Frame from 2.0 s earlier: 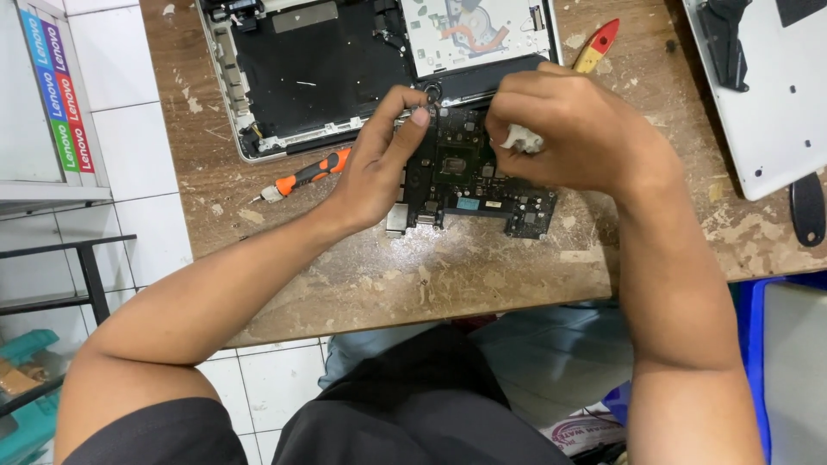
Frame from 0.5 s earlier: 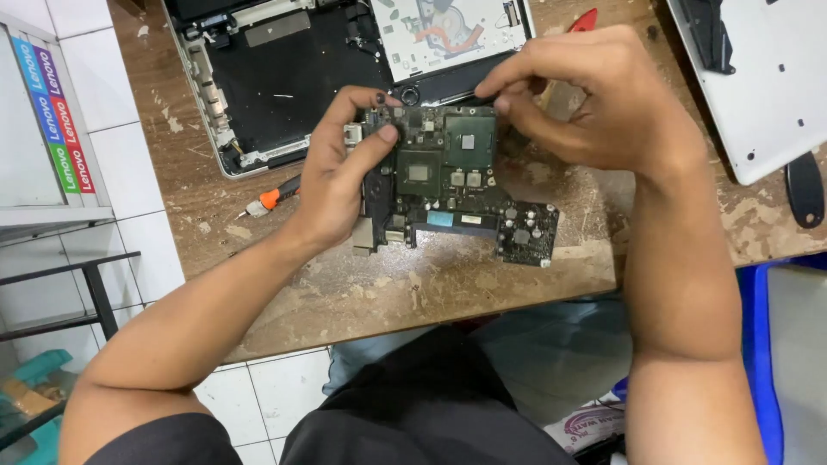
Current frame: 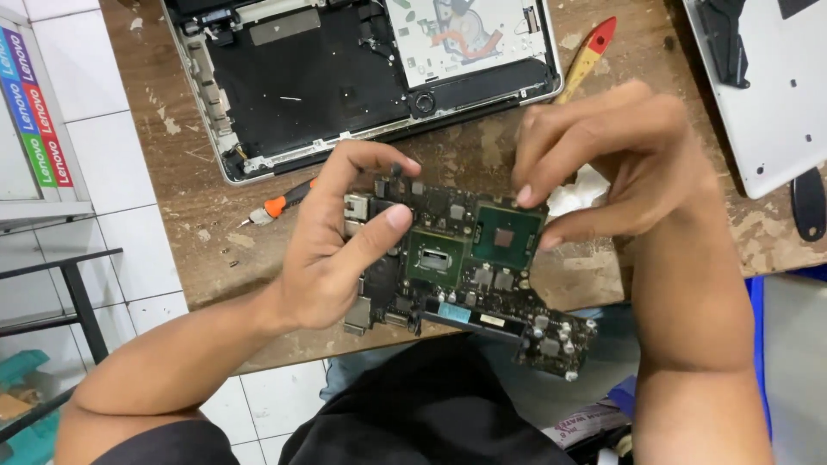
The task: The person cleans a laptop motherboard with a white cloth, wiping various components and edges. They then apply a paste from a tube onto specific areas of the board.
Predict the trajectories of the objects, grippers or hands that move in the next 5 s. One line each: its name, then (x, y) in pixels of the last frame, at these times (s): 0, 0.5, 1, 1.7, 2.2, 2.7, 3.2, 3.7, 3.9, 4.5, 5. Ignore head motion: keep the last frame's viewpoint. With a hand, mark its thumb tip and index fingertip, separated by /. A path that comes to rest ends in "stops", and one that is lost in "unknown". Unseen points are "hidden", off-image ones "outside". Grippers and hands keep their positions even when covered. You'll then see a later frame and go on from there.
laptop motherboard: (468, 274) (462, 294) (463, 294) (464, 292) (461, 278) (462, 279) (464, 281) (462, 278) (460, 279) (464, 257) (421, 196)
left hand: (401, 207)/(409, 170) (410, 212)/(426, 184) (416, 212)/(433, 188) (413, 216)/(428, 188) (411, 216)/(421, 184) (412, 211)/(424, 183) (426, 226)/(427, 185) (425, 223)/(427, 182) (423, 223)/(428, 183) (426, 185)/(436, 179) (450, 270)/(459, 295)
right hand: (539, 250)/(524, 204) (539, 285)/(504, 263) (538, 315)/(515, 266) (534, 307)/(530, 265) (535, 295)/(532, 243) (537, 294)/(527, 242) (536, 293)/(524, 243) (529, 284)/(546, 250) (530, 287)/(547, 256) (513, 230)/(508, 170) (495, 171)/(512, 164)

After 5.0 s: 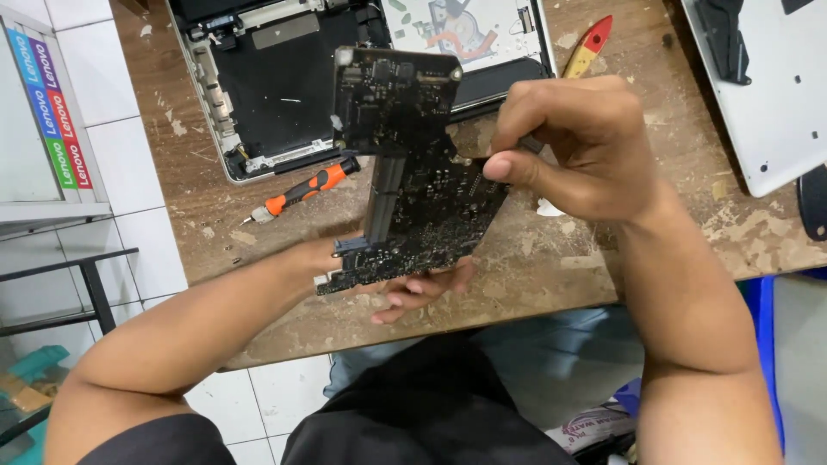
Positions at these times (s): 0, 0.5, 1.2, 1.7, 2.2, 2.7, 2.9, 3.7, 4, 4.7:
laptop motherboard: (416, 194) (412, 184) (417, 191) (463, 231) (463, 201) (464, 193) (464, 193) (463, 211) (460, 210) (458, 204)
brush with red-tipped wooden handle: (579, 65) (579, 65) (579, 65) (579, 65) (579, 65) (557, 114) (563, 119) (527, 132) (522, 131) (557, 114)
left hand: (447, 268)/(456, 292) (452, 274)/(438, 296) (443, 240)/(440, 265) (406, 153)/(401, 173) (402, 141)/(393, 160) (405, 138)/(398, 156) (406, 138)/(397, 156) (410, 184)/(386, 194) (406, 184)/(388, 171) (403, 209)/(384, 177)
right hand: (484, 168)/(502, 162) (495, 145)/(503, 161) (492, 164)/(501, 147) (515, 203)/(509, 174) (538, 153)/(524, 114) (575, 131)/(542, 105) (585, 129)/(547, 110) (539, 140)/(539, 117) (531, 138)/(524, 121) (498, 148)/(491, 142)

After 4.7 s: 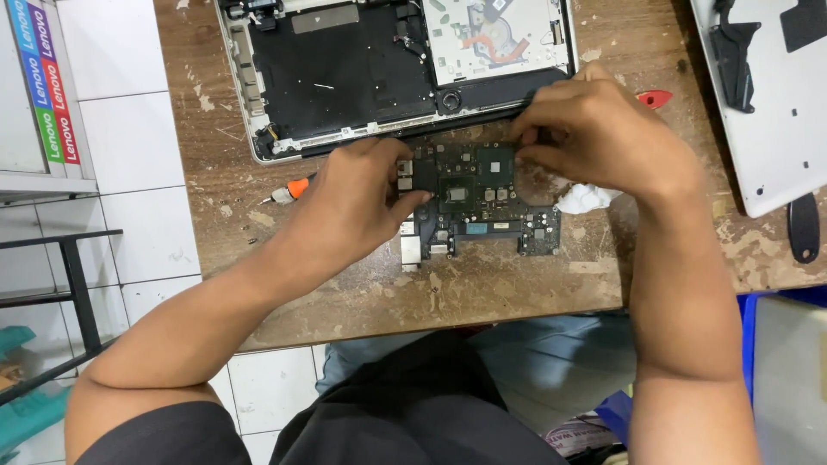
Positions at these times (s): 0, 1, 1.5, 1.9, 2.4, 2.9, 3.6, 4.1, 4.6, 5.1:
laptop motherboard: (476, 201) (464, 170) stops
brush with red-tipped wooden handle: (594, 116) (572, 127) stops
thermal paste syringe: hidden hidden hidden hidden (513, 77) (568, 90) (558, 95) stops
left hand: (423, 202)/(407, 169) (372, 98)/(355, 66) unknown
right hand: (519, 150)/(514, 144) (517, 107)/(508, 98) (535, 80)/(534, 72) (540, 77)/(540, 71) (542, 137)/(519, 67) (605, 50)/(602, 53) (595, 35)/(601, 62) (589, 37)/(596, 62) stops

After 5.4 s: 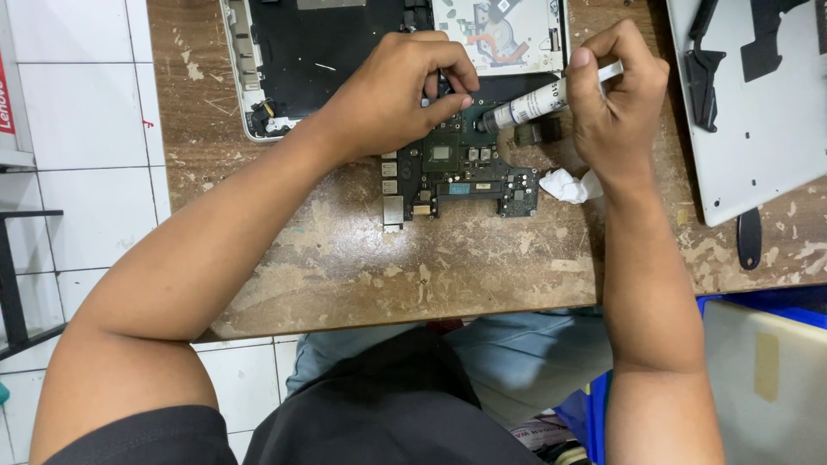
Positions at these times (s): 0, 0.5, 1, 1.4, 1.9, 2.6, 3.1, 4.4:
right hand: (579, 47)/(582, 72) (578, 48)/(579, 76) (579, 54)/(582, 82) (578, 55)/(581, 83) (578, 56)/(580, 85) (580, 55)/(583, 85) (582, 55)/(585, 85) (609, 44)/(610, 78)

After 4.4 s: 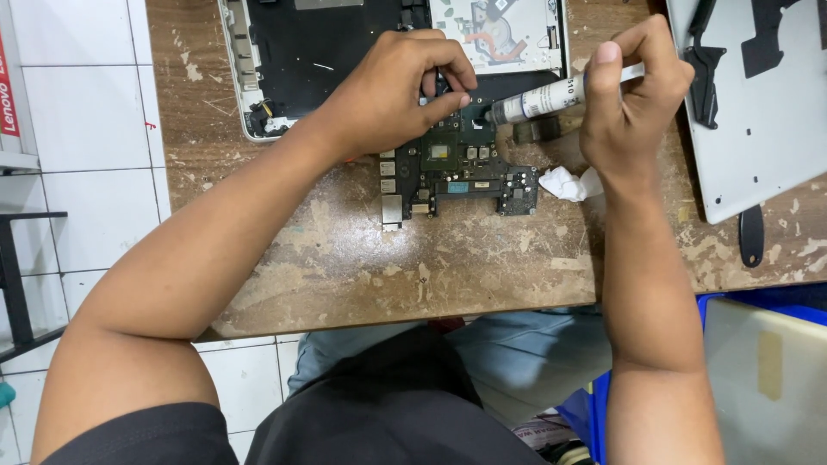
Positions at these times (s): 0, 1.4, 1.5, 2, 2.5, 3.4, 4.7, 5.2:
left hand: (469, 101)/(470, 92) (536, 109)/(541, 105) (534, 110)/(536, 106) (525, 114)/(528, 109) stops
right hand: (607, 41)/(608, 75) (609, 35)/(608, 70) (606, 33)/(606, 69) (589, 39)/(590, 71) (587, 40)/(588, 72) stops

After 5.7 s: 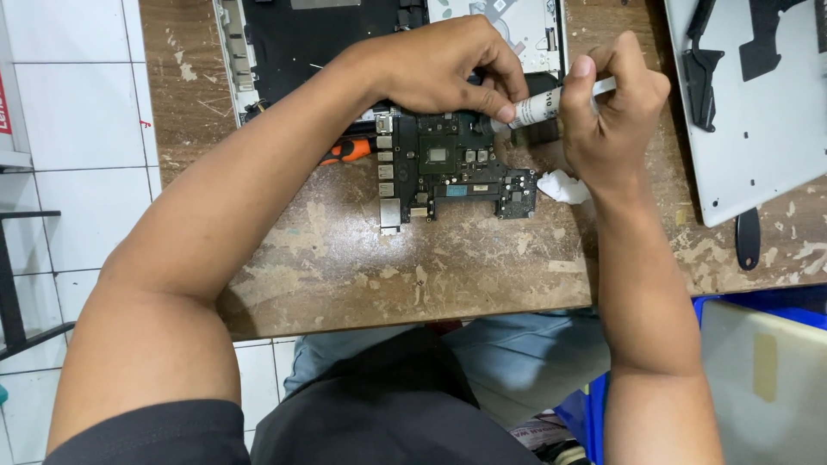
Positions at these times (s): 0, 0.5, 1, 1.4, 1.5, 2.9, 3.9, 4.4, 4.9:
thermal paste syringe: (549, 105) (543, 114) (539, 123) (542, 120) (543, 118) (546, 107) (543, 113) (544, 117) (591, 94)
left hand: (515, 126)/(522, 118) (509, 131)/(520, 123) (507, 136)/(519, 125) (511, 133)/(519, 125) (512, 132)/(521, 124) (510, 128)/(522, 118) (508, 128)/(520, 122) (510, 130)/(521, 123) (529, 79)/(539, 99)
right hand: (583, 55)/(588, 90) (574, 74)/(582, 99) (566, 92)/(574, 110) (573, 86)/(582, 106) (577, 83)/(584, 102) (586, 58)/(589, 87) (580, 73)/(587, 94) (580, 84)/(585, 101) (669, 43)/(650, 67)

